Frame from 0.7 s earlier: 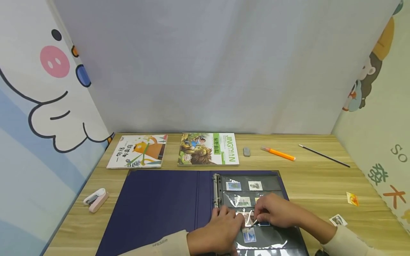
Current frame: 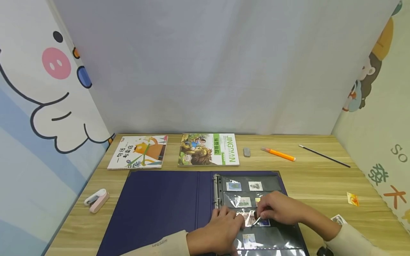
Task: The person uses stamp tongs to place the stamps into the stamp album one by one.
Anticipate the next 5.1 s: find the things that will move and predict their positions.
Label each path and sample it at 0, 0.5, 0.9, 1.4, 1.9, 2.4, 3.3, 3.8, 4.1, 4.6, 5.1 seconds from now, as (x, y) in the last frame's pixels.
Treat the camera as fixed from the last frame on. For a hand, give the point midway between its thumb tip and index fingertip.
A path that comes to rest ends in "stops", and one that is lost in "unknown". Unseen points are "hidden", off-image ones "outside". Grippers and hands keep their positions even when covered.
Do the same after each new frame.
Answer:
metal stamp tongs: (258, 220) (295, 202) (328, 205) (349, 213) (348, 217) (324, 202) (276, 214) (268, 224) (270, 224) (273, 215) (302, 193)
white stamp with dark picture: (339, 220) (339, 220) (339, 220) (339, 220) (337, 223) (314, 209) (274, 228) (270, 239) stops
left hand: (235, 236) (236, 236) (236, 236) (236, 236) (236, 236) (236, 236) (236, 236) (236, 236) (236, 236) (237, 235) (242, 241)
right hand: (254, 212) (290, 196) (321, 199) (343, 207) (341, 210) (318, 196) (271, 204) (264, 213) (264, 213) (269, 204) (297, 187)

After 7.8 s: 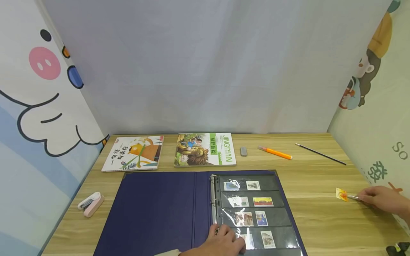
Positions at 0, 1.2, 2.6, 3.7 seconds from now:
metal stamp tongs: hidden (285, 197) (259, 250) (290, 180)

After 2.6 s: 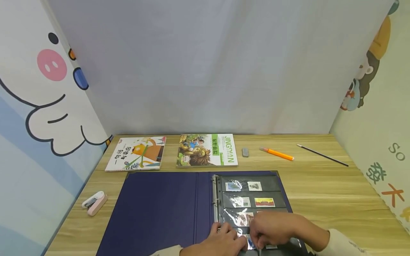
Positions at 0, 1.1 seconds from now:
metal stamp tongs: (260, 250) (292, 181)
right hand: (255, 239) (288, 177)

